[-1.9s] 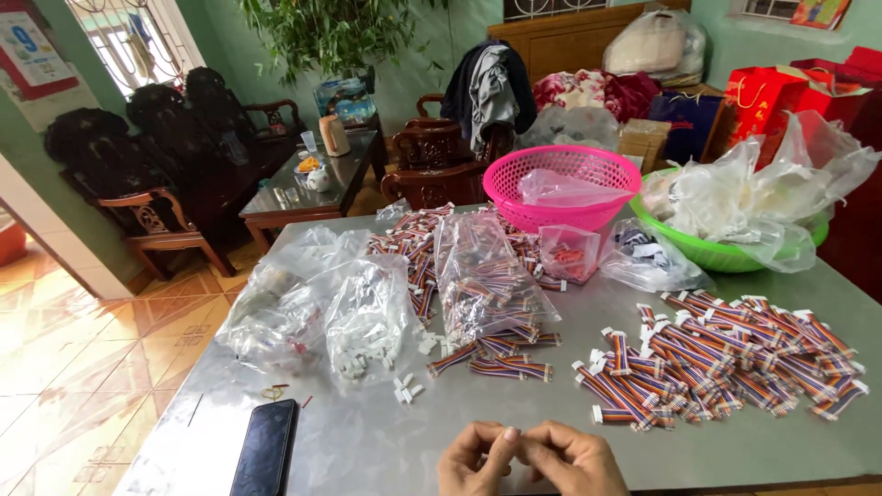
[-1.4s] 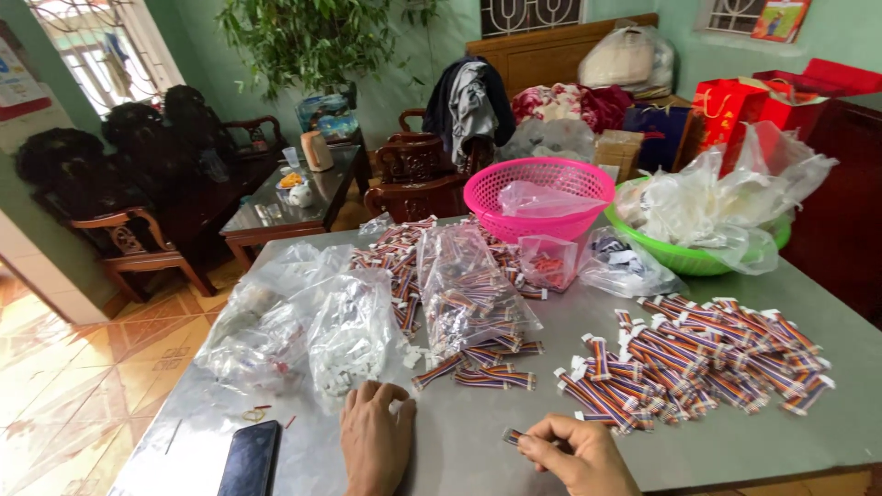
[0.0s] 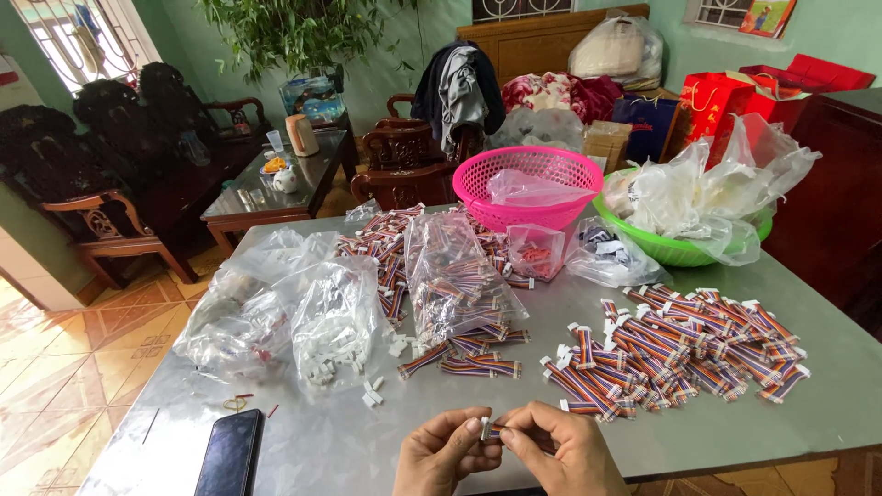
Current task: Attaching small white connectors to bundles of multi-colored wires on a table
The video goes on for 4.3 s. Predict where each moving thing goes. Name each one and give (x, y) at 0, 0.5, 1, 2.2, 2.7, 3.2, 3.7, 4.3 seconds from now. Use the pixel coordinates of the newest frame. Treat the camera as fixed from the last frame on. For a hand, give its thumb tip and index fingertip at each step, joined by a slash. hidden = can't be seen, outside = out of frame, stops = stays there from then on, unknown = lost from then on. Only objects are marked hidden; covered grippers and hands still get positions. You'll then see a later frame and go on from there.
left hand: (477, 423)/(487, 413) (483, 431)/(490, 421) (484, 440)/(494, 425) (485, 439)/(493, 428) (481, 437)/(489, 425) (478, 423)/(485, 441) (491, 430)/(497, 443) (489, 425)/(491, 443)
right hand: (507, 433)/(504, 442) (506, 435)/(512, 456) (508, 438)/(518, 458) (506, 450)/(513, 461) (499, 445)/(506, 462) (493, 443)/(495, 453) stops

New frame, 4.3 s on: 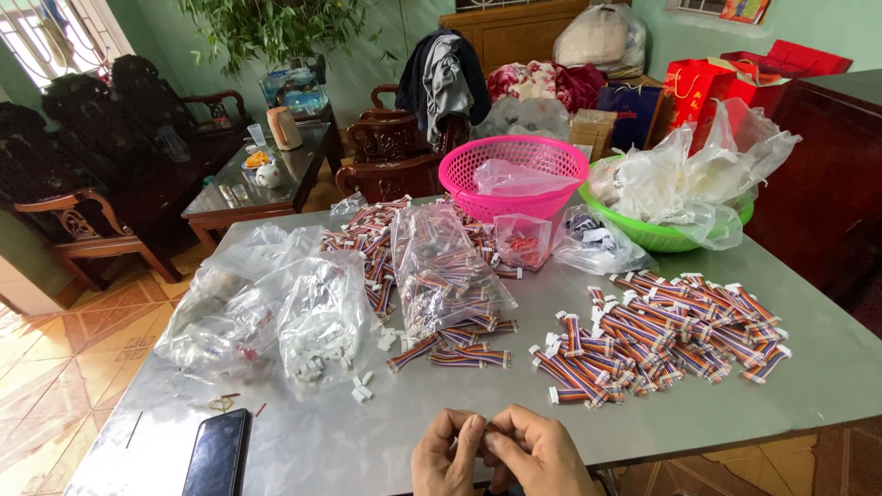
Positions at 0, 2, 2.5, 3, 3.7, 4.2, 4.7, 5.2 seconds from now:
multi-colored wire bundle: (488, 438) (541, 351) stops
multi-colored wire bundle: (480, 355) (490, 430) (489, 438) (478, 425) (493, 409) (498, 413) (497, 418) (497, 421)
small white connector: (367, 378) (367, 378) (367, 378) (367, 378) (423, 393) (467, 404) (473, 409) (478, 418)
left hand: (478, 415)/(481, 433) (478, 436)/(472, 414) (482, 431)/(477, 438) (464, 417)/(454, 415) (450, 402)/(458, 397) (461, 405)/(470, 393) (465, 408)/(476, 395) (471, 414)/(481, 404)
right hand: (484, 432)/(489, 446) (478, 431)/(490, 441) (479, 452)/(494, 465) (484, 422)/(484, 437) (492, 408)/(482, 407) (498, 412)/(490, 415) (494, 419)/(490, 426) (495, 420)/(500, 437)

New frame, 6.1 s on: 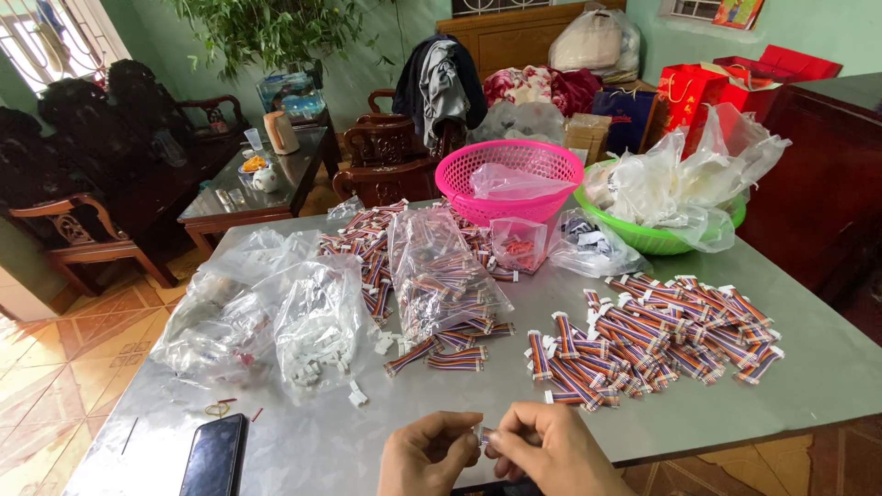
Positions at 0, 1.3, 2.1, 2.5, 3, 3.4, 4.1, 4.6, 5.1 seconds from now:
multi-colored wire bundle: (496, 438) (494, 436) (492, 440) (488, 437) (488, 438) (483, 437) (534, 379) (563, 340) (563, 340)
multi-colored wire bundle: (460, 354) (460, 354) (460, 354) (460, 354) (460, 354) (460, 354) (460, 354) (454, 359) (475, 369)
small white connector: (480, 434) (479, 432) (475, 435) (477, 432) (478, 428) (476, 427) (508, 370) hidden hidden
left hand: (472, 437)/(481, 420) (470, 432)/(484, 419) (467, 421)/(471, 442) (477, 429)/(477, 447) (467, 417)/(470, 444) (469, 423)/(472, 446) (439, 403)/(449, 398) (436, 413)/(435, 404) (446, 417)/(443, 415)
right hand: (489, 434)/(502, 452) (488, 435)/(496, 449) (484, 439)/(481, 446) (487, 435)/(487, 449) (479, 442)/(487, 456) (480, 438)/(484, 454) (514, 381)/(517, 389) (474, 358)/(474, 352) (474, 385)/(466, 375)

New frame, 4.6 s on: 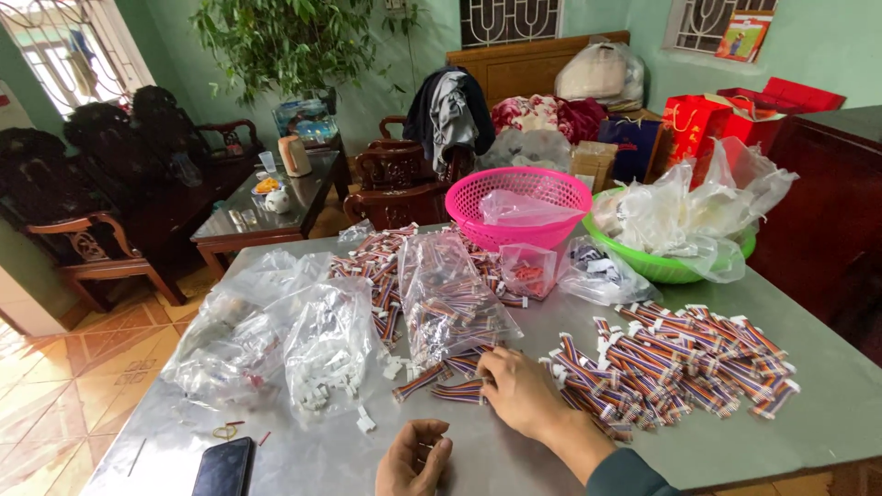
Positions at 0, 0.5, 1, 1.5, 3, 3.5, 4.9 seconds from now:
multi-colored wire bundle: (466, 386) (488, 397) (497, 435) (502, 470) (486, 472) (510, 457) (508, 461)
small white connector: (362, 424) (362, 424) (362, 424) (362, 424) (362, 424) (364, 420) (481, 452)
left hand: (447, 442)/(446, 432) (456, 446)/(454, 444) (487, 468)/(487, 475) (488, 484)/(483, 483) (477, 461)/(478, 477) (367, 423)/(362, 423) (476, 451)/(482, 439)
right hand: (486, 386)/(486, 380) (486, 414)/(477, 402) (482, 456)/(491, 467) (490, 467)/(499, 476) (477, 470)/(483, 493) (507, 454)/(508, 474) (505, 463)/(504, 477)

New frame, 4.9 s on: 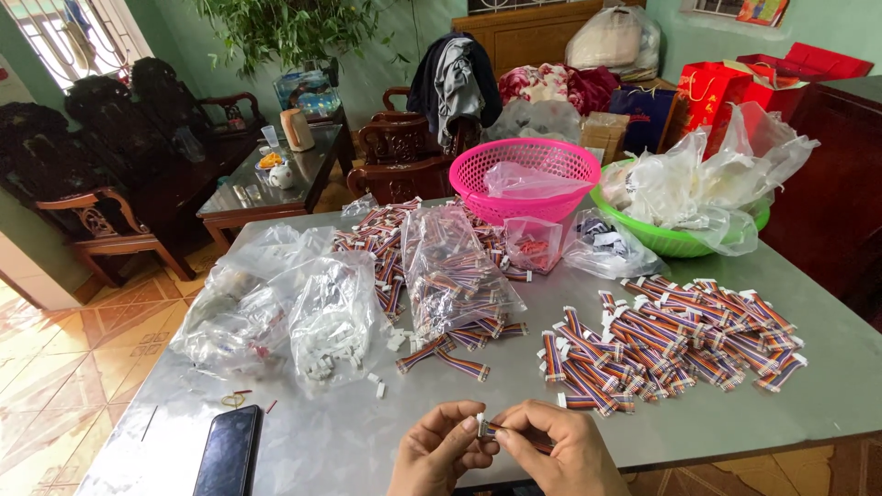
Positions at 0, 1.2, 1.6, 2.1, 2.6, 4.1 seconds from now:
multi-colored wire bundle: (504, 433) (504, 435) (505, 433) (505, 430) (501, 427) (557, 369)
small white connector: (480, 423) (483, 428) (487, 432) (483, 426) (480, 420) (538, 358)
left hand: (475, 423)/(481, 411) (478, 431)/(484, 420) (482, 434)/(488, 422) (479, 428)/(485, 414) (472, 418)/(483, 416) (510, 402)/(489, 353)
right hand: (502, 434)/(501, 447) (503, 433)/(504, 439) (498, 433)/(505, 445) (494, 432)/(502, 443) (498, 423)/(501, 433) (544, 372)/(548, 354)

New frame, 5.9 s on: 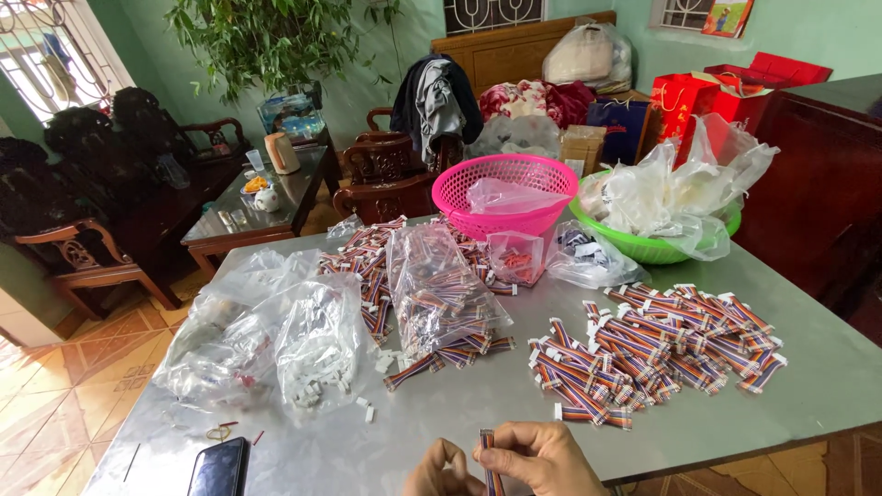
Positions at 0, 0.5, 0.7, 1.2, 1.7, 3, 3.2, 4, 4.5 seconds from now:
multi-colored wire bundle: (491, 463) (485, 457) (480, 449) (495, 439) (491, 439) (498, 439) (497, 443) stops
small white connector: (369, 413) (369, 413) (369, 413) (370, 409) (466, 435) (474, 435) (478, 441) stops
left hand: (485, 487)/(460, 473) (474, 451)/(473, 456) (469, 442)/(470, 452) (372, 415)/(366, 422) (469, 442)/(461, 440) (468, 432)/(478, 417) (470, 436)/(482, 424) (469, 450)/(480, 436) (470, 447)/(483, 432)
right hand: (479, 451)/(480, 463) (470, 461)/(478, 478) (472, 446)/(481, 472) (493, 437)/(490, 453) (489, 437)/(483, 444) (493, 440)/(492, 451) (492, 442)/(498, 459) stops

